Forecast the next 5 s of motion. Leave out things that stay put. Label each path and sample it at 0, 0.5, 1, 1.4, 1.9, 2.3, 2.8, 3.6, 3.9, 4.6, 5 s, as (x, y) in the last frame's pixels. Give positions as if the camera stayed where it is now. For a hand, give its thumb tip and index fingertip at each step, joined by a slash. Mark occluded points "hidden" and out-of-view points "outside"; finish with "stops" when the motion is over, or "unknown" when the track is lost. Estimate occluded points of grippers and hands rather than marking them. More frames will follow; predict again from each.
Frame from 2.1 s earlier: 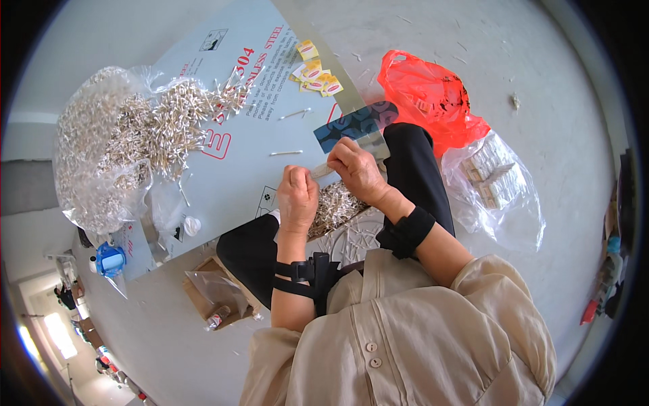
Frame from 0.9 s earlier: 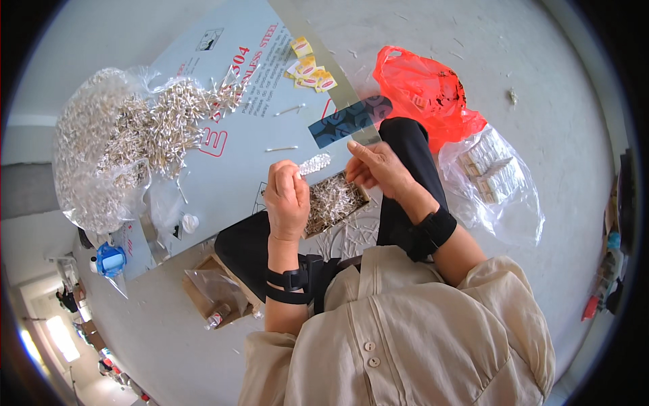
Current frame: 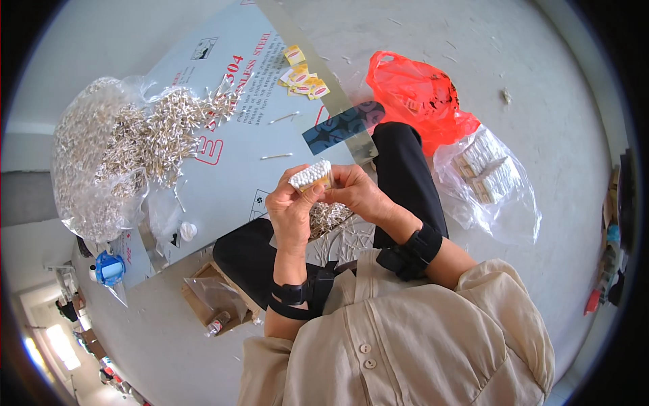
labelled pack of cotton swabs: (311, 178) (320, 194) (322, 194) (320, 173) (328, 180) (321, 189) (348, 156) hidden hidden hidden hidden
small empty clear plastic bag: hidden hidden hidden hidden hidden hidden hidden (179, 221) (183, 207) (274, 221) (300, 204)
left hand: (322, 184)/(314, 171) (347, 201)/(334, 176) (350, 203)/(336, 178) (309, 182)/(306, 173) (318, 192)/(319, 188) (317, 187)/(314, 186) (338, 163)/(333, 157) (169, 223)/(167, 226) (183, 207)/(179, 211) (236, 221)/(233, 221) (198, 225)/(195, 227)
right hand: (316, 195)/(309, 186) (319, 195)/(308, 180) (322, 194)/(314, 181) (325, 181)/(316, 180) (328, 169)/(330, 189) (332, 191)/(335, 183) (367, 157)/(366, 153) (397, 109)/(398, 107) (368, 139)/(368, 138) (275, 211)/(272, 208) (294, 189)/(289, 187)

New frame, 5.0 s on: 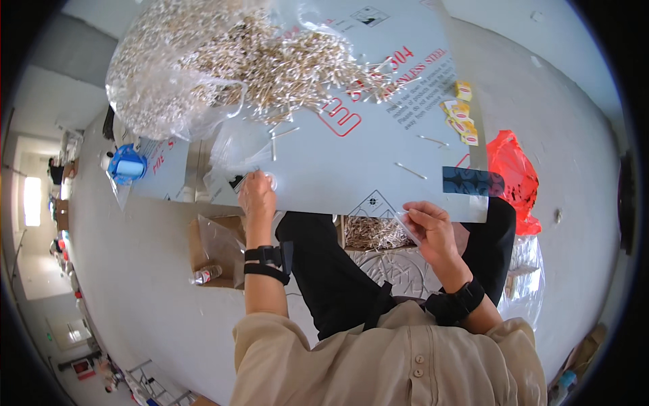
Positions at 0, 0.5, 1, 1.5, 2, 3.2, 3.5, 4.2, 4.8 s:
small empty clear plastic bag: (409, 226) (428, 211) (464, 209) (494, 219) (496, 225) (511, 175) (514, 179) (512, 182) (507, 184)
left hand: (266, 180)/(261, 180) (260, 180)/(256, 180) (441, 215)/(434, 221) (470, 222)/(461, 227) (476, 225)/(468, 228) (488, 168)/(496, 161) (490, 169)/(496, 163) (488, 169)/(494, 166) (481, 166)/(483, 163)
right hand: (411, 210)/(406, 205) (431, 205)/(433, 192) (459, 208)/(463, 198) (475, 219)/(471, 224) (475, 220)/(471, 227) (492, 180)/(492, 182) (495, 184)/(494, 187) (492, 186)/(490, 187) (482, 189)/(480, 190)

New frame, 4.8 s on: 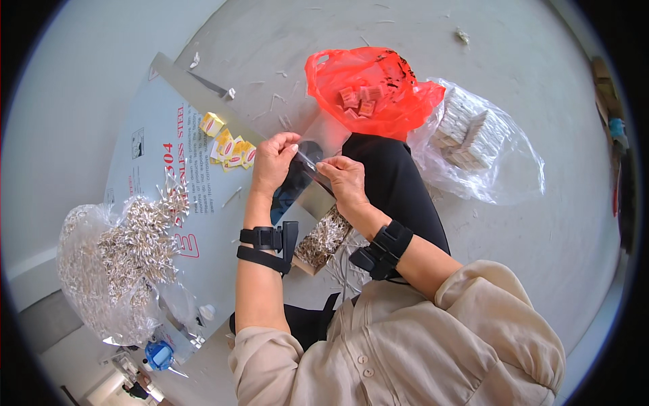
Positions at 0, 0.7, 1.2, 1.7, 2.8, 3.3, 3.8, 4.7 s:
small empty clear plastic bag: (322, 142) (310, 163) stops
single cotton swab: (232, 197) (232, 197) (236, 196) (253, 226) (256, 230) hidden hidden hidden
single cotton swab: (242, 236) (242, 236) (245, 237) (257, 225) (260, 231) (255, 231) (252, 227) hidden
bunch of cotton swabs: hidden hidden hidden hidden hidden (175, 199) (208, 211) (232, 229)
left hand: (296, 148)/(297, 140) (279, 171)/(275, 167) (240, 200)/(234, 196) (259, 231)/(255, 230) (258, 240)/(252, 236) (190, 193)/(173, 204) (219, 217)/(212, 212) (224, 224)/(219, 221)
right hand: (318, 164)/(319, 166) (316, 186)/(329, 186) (267, 230)/(263, 224) (269, 214)/(262, 208) (279, 222)/(271, 214) (278, 224)/(266, 218) (271, 219)/(261, 214) (263, 224)/(249, 216)

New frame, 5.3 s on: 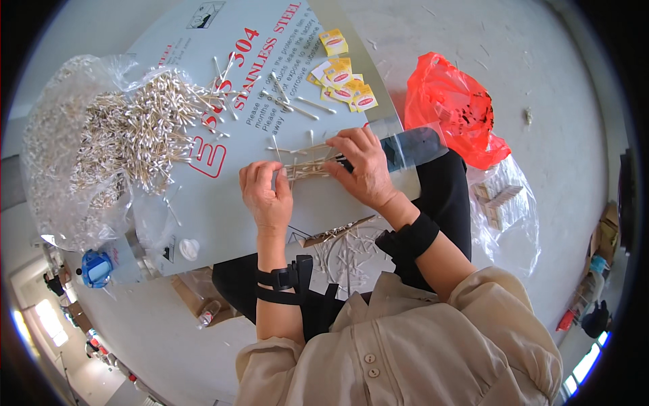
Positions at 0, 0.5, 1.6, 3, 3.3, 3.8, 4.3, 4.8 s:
bunch of cotton swabs: (307, 167) (322, 165) (313, 169) stops
single cotton swab: hidden hidden (313, 159) (315, 176) (348, 274) hidden hidden hidden
single cotton swab: hidden hidden (307, 173) (307, 184) (249, 173) (279, 142) hidden hidden
left hand: (285, 168)/(280, 164) (307, 134)/(301, 135) (312, 177)/(307, 180) (313, 185)/(311, 195) (249, 182)/(250, 183) (272, 153)/(267, 154) (297, 175)/(276, 137) (286, 177)/(283, 165)
right hand: (330, 167)/(333, 143) (336, 148)/(337, 137) (318, 154)/(320, 160) (321, 170)/(324, 178) (346, 249)/(345, 252) (345, 226)/(347, 218) (349, 174)/(333, 159) (344, 147)/(341, 141)

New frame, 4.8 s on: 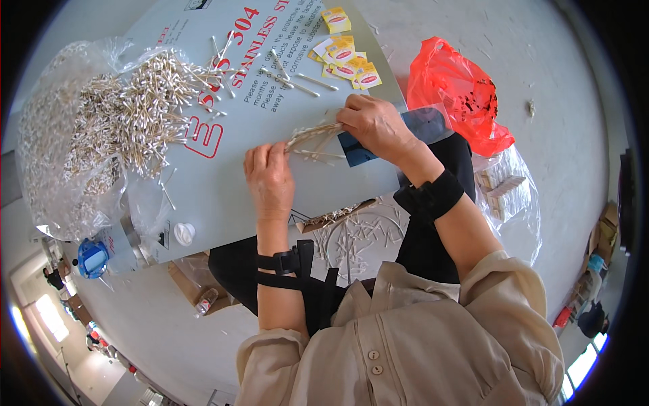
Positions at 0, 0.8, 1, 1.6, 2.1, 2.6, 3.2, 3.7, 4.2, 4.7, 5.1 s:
bunch of cotton swabs: (314, 140) (307, 152) (310, 155) (325, 143) (324, 147) (318, 153) (315, 153) (313, 151) (317, 146) (343, 147) (328, 139)
left hand: (287, 157)/(284, 144) (275, 123)/(274, 114) (286, 127)/(289, 117) (320, 161)/(306, 135) (319, 161)/(311, 133) (327, 167)/(304, 138) (299, 178)/(298, 166) (295, 170)/(293, 164) (301, 135)/(299, 128) (360, 164)/(327, 125) (280, 142)/(266, 117)
right hand: (347, 127)/(345, 120) (308, 187)/(316, 130) (327, 164)/(316, 139) (343, 143)/(339, 122) (378, 118)/(376, 112) (328, 147)/(323, 121) (331, 157)/(317, 141) (335, 152)/(319, 140) (339, 155)/(325, 142) (371, 133)/(368, 118) (361, 158)/(366, 134)

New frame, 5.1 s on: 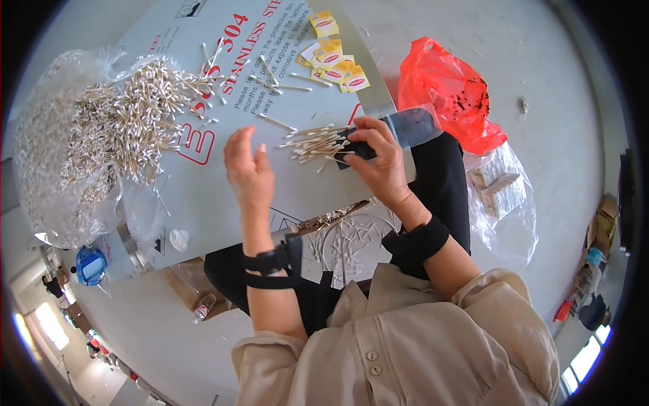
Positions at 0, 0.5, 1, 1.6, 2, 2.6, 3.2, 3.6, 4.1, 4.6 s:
bunch of cotton swabs: (316, 143) (313, 141) (326, 140) (319, 144) (319, 143) (316, 145) (320, 144) (330, 144) (328, 147) (321, 149)
left hand: (269, 148)/(255, 123) (284, 128)/(284, 123) (349, 152)/(315, 116) (259, 156)/(240, 134) (264, 138)/(260, 122) (285, 157)/(282, 156) (294, 182)/(288, 171) (345, 161)/(319, 121) (349, 166)/(312, 128) (309, 159)/(304, 149)
right hand: (350, 161)/(354, 137) (339, 176)/(336, 170) (361, 132)/(359, 117) (358, 129)/(352, 112) (345, 112)/(345, 94) (341, 139)/(341, 129) (353, 125)/(349, 119) (360, 122)/(352, 111) (358, 124)/(347, 116) (341, 160)/(342, 151)

